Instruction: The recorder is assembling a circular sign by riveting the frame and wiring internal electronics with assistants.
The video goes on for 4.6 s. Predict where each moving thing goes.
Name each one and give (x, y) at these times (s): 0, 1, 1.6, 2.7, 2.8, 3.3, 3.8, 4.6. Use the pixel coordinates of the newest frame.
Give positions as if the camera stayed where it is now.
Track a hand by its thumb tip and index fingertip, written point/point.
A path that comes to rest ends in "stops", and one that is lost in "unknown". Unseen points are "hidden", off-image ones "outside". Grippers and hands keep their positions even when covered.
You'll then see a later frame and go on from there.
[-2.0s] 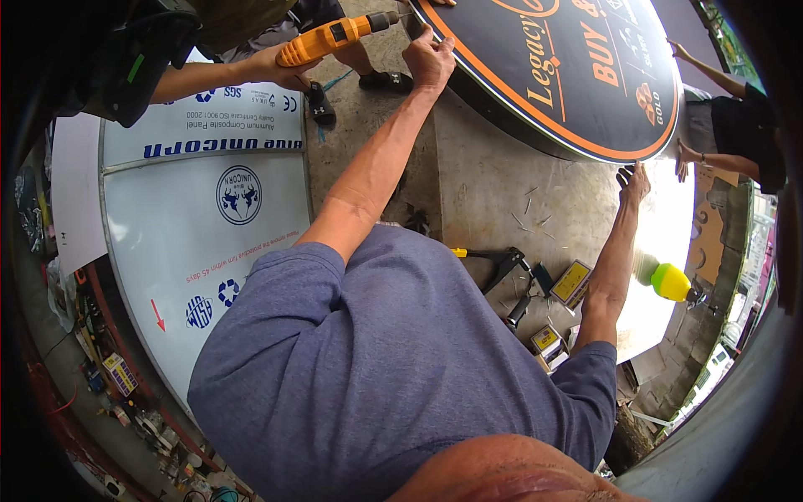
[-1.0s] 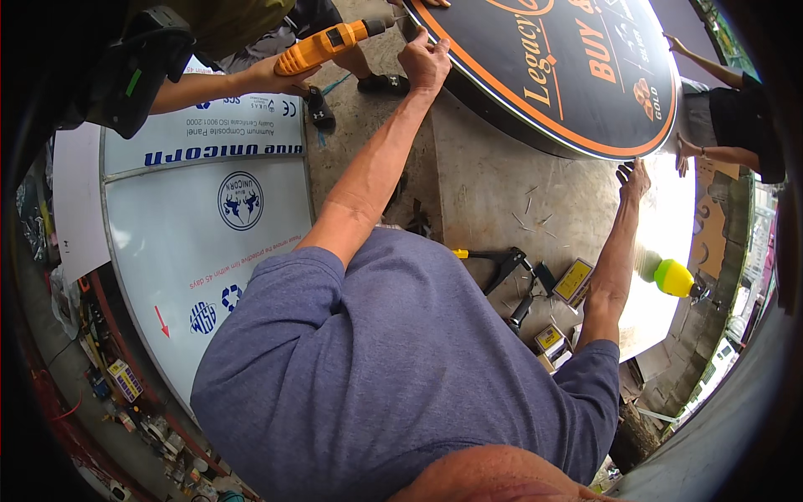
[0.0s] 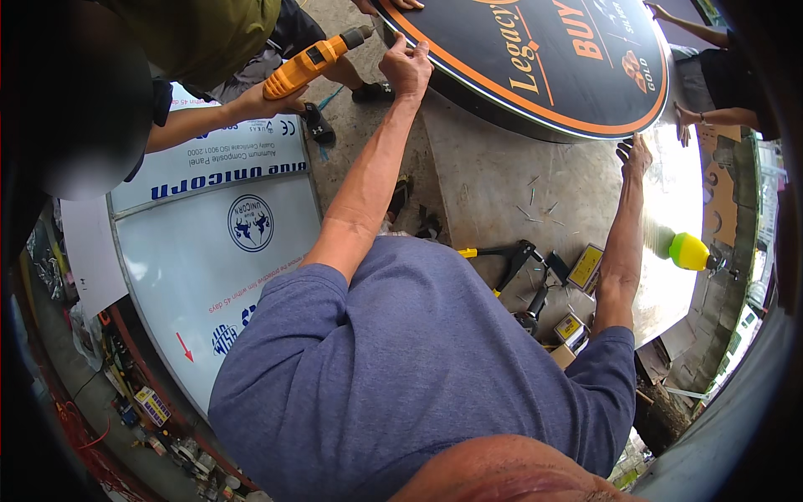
left hand: (426, 43)/(399, 32) (427, 43)/(401, 32) (427, 43)/(401, 32) (426, 43)/(400, 31) (426, 43)/(400, 32) (425, 43)/(400, 32) (424, 42)/(399, 32) (423, 49)/(418, 51)
right hand: (636, 132)/(629, 132) (636, 132)/(630, 131) (636, 132)/(630, 130) (636, 132)/(629, 132) (636, 132)/(630, 132) (636, 132)/(629, 130) (635, 132)/(629, 131) (495, 250)/(530, 274)

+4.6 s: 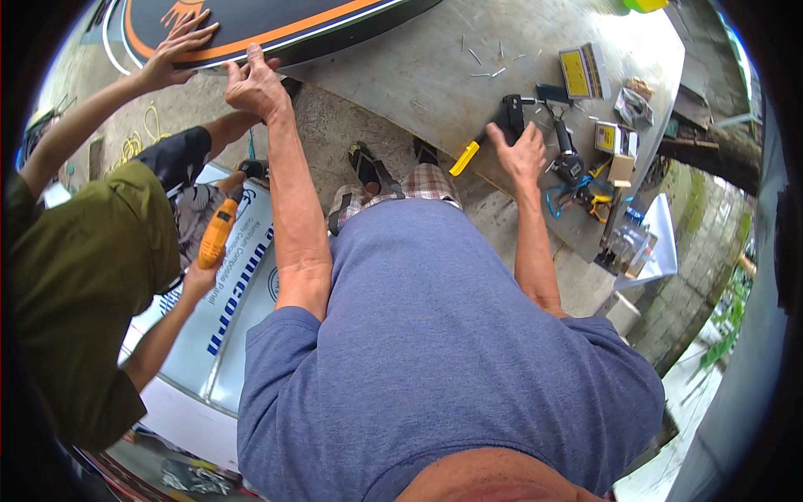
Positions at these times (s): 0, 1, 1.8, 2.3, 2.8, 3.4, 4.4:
black hand riveter with yellow grips: (504, 125) (476, 140) (243, 166) (236, 172) (244, 140) (239, 119) (228, 119)
left hand: (258, 50)/(258, 54) (260, 55)/(255, 51) (267, 142)/(284, 127) (230, 161)/(251, 105) (224, 123)/(246, 105) (219, 100)/(242, 86) (223, 84)/(240, 79)
right hand: (489, 129)/(535, 121) (481, 146)/(507, 117) (316, 141)/(280, 116) (303, 143)/(266, 127) (312, 106)/(301, 87) (374, 76)/(372, 70) (316, 99)/(320, 72)

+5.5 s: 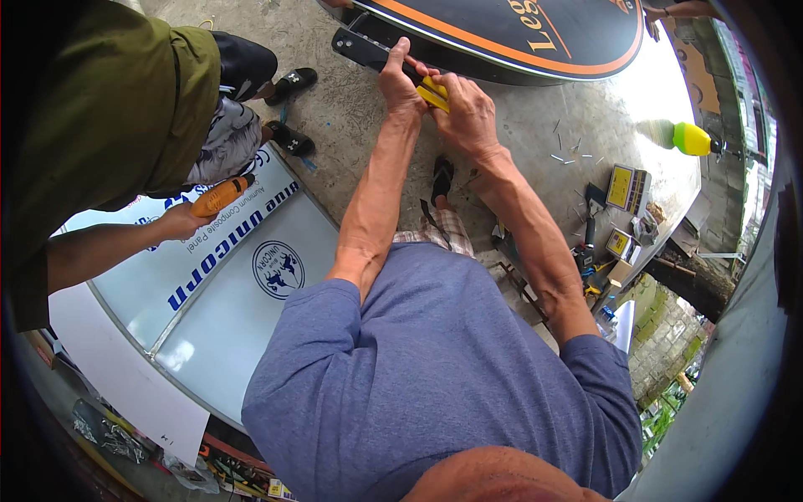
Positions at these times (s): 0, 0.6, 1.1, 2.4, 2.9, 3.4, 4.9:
black hand riveter with yellow grips: (389, 67) (383, 76) (390, 70) (379, 69) (384, 66) (388, 65) (579, 197)
left hand: (398, 39)/(408, 61) (393, 84)/(402, 56) (379, 49)/(403, 56) (382, 97)/(393, 87) (386, 61)/(407, 56) (400, 49)/(408, 59) (570, 189)/(555, 188)
right hand: (435, 106)/(439, 80) (442, 83)/(439, 67) (404, 145)/(441, 68) (444, 88)/(441, 72) (405, 140)/(443, 69) (426, 119)/(438, 72) (546, 211)/(541, 204)

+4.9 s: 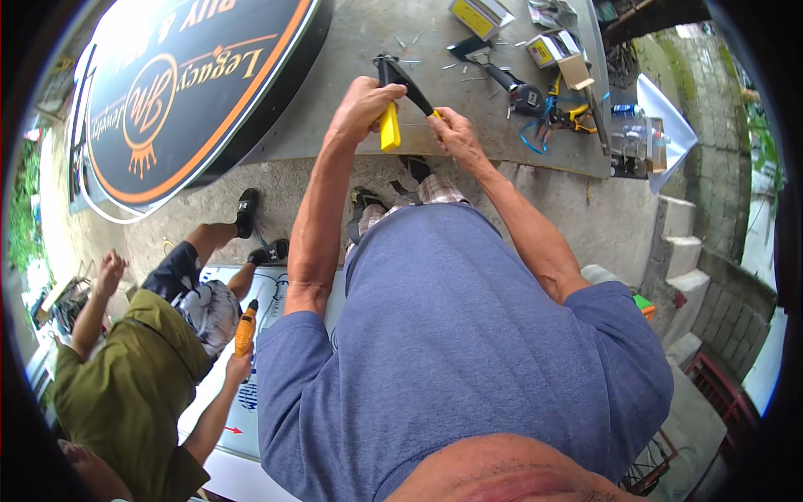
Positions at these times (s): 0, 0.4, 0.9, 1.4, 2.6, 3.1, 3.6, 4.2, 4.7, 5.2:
black hand riveter with yellow grips: (399, 94) (414, 77) (408, 90) stops
tin snips with yellow handles: (568, 118) (568, 118) (564, 119) (559, 112) (563, 122) (564, 123) (330, 111) (143, 227) (146, 238) (190, 228)
left hand: (405, 90)/(396, 105) (397, 89)/(401, 89) (394, 100)/(392, 102) (401, 103)/(386, 96) (401, 103)/(384, 93) (406, 107)/(389, 98) (344, 142)/(341, 140) (171, 453)/(164, 433) unknown
right hand: (431, 118)/(428, 116) (552, 114)/(555, 107) (566, 124)/(568, 121) (571, 125)/(563, 108) (582, 129)/(576, 123) (577, 121)/(570, 113) (356, 112)/(354, 109) (147, 220)/(154, 210) (151, 235)/(156, 226) (205, 216)/(212, 210)

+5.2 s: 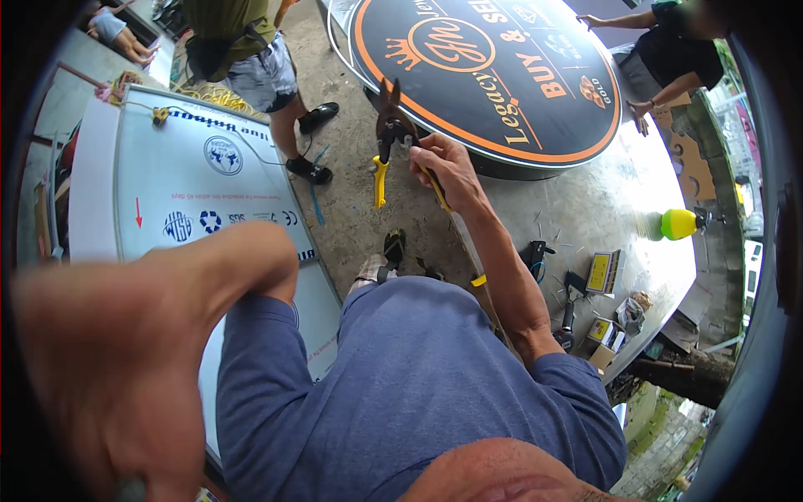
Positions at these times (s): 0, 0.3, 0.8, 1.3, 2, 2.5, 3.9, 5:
tin snips with yellow handles: (395, 136) (442, 161) (404, 235) (359, 340) (326, 410) (317, 417) (351, 431) outside
right hand: (415, 151)/(415, 153) (467, 184)/(464, 187) (444, 264)/(435, 250) (395, 342)/(394, 340) (357, 384)/(348, 375) (337, 403)/(349, 392) (347, 425)/(325, 427) (398, 349)/(395, 341)

